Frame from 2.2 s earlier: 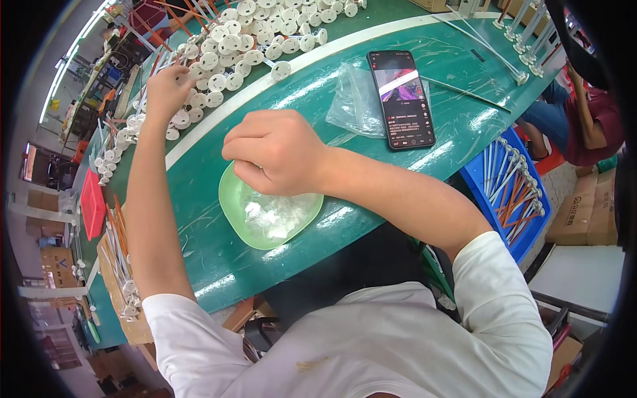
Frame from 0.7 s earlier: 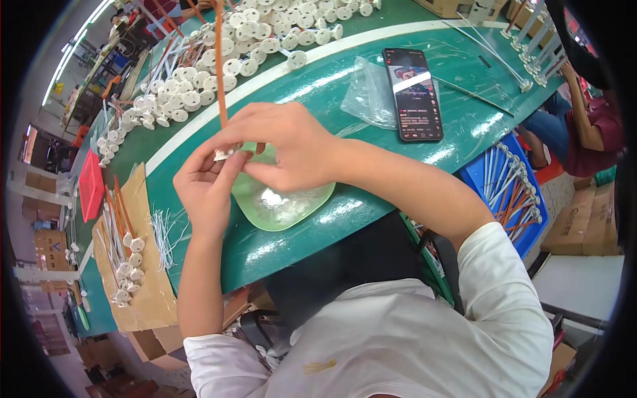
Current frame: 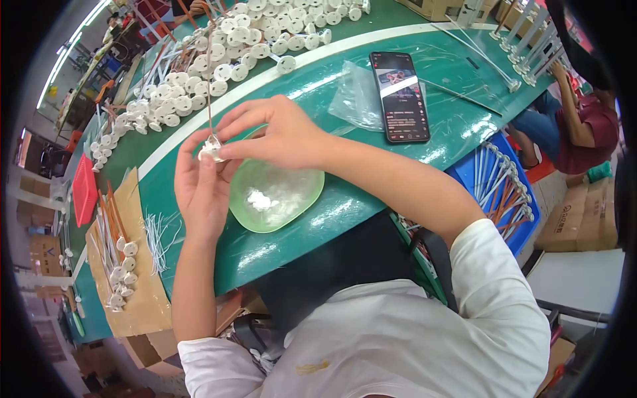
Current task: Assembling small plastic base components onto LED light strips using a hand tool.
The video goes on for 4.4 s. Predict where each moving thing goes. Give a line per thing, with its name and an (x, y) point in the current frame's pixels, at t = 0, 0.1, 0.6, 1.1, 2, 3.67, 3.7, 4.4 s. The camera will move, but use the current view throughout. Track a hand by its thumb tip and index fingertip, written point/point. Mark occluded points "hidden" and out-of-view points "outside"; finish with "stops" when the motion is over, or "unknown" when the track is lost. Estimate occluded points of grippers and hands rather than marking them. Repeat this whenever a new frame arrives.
LED strip with round white plastic base: (211, 146) (218, 149) (239, 150) (228, 148) (217, 158) (221, 152) (223, 151) (217, 155)
left hand: (210, 154)/(214, 124) (199, 151)/(218, 133) (223, 151)/(244, 137) (213, 151)/(235, 134) (232, 172)/(212, 141) (231, 167)/(213, 142) (234, 165)/(217, 140) (235, 171)/(217, 142)
right hand: (232, 154)/(224, 143) (230, 153)/(229, 148) (243, 130)/(240, 130) (244, 153)/(230, 138) (248, 137)/(239, 123) (239, 161)/(235, 153) (240, 158)/(236, 151) (240, 161)/(230, 151)

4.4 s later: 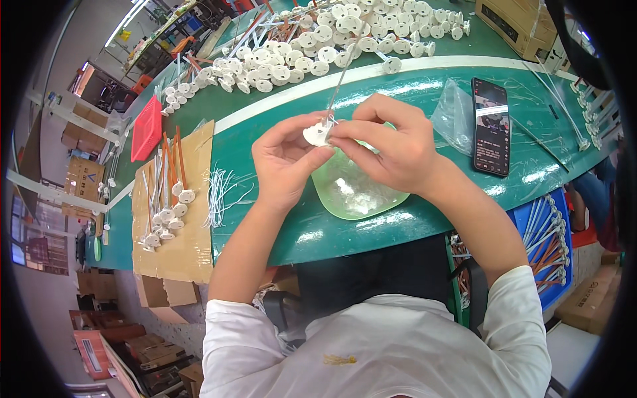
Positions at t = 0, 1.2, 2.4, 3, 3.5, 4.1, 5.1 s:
LED strip with round white plastic base: (321, 129) (322, 136) (326, 134) (324, 138) (326, 135) (317, 125) (307, 118)
left hand: (332, 150)/(322, 116) (335, 156)/(318, 120) (323, 138)/(329, 118) (315, 137)/(325, 119) (324, 139)/(331, 121) (285, 130)/(322, 107) (289, 126)/(312, 100)
right hand: (343, 141)/(341, 129) (347, 145)/(346, 140) (348, 135)/(348, 125) (346, 138)/(345, 127) (349, 139)/(347, 128) (343, 145)/(344, 134) (389, 70)/(380, 76)

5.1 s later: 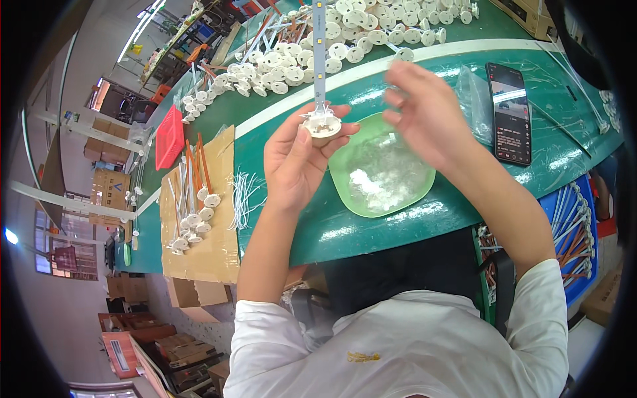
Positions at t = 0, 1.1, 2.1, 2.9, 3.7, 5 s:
LED strip with round white plastic base: (321, 118) (334, 126) (322, 129) stops
left hand: (304, 128)/(325, 100) (332, 145)/(343, 113) (340, 140)/(317, 112) (340, 139)/(327, 107) (329, 145)/(323, 108) (327, 137)/(320, 107)
right hand: (399, 63)/(391, 70) (361, 132)/(354, 119) (359, 149)/(357, 147) (355, 122)/(351, 119) (358, 132)/(356, 125) (357, 134)/(355, 128)

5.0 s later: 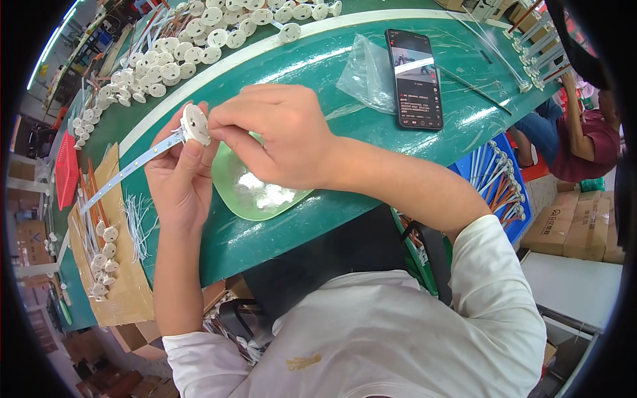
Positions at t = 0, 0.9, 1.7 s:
LED strip with round white plastic base: (191, 127) (201, 126) (94, 157)
left hand: (196, 140)/(188, 107) (207, 140)/(200, 105) (103, 154)/(105, 149)
right hand: (226, 130)/(222, 124) (233, 125)/(227, 123) (251, 84)/(253, 84)

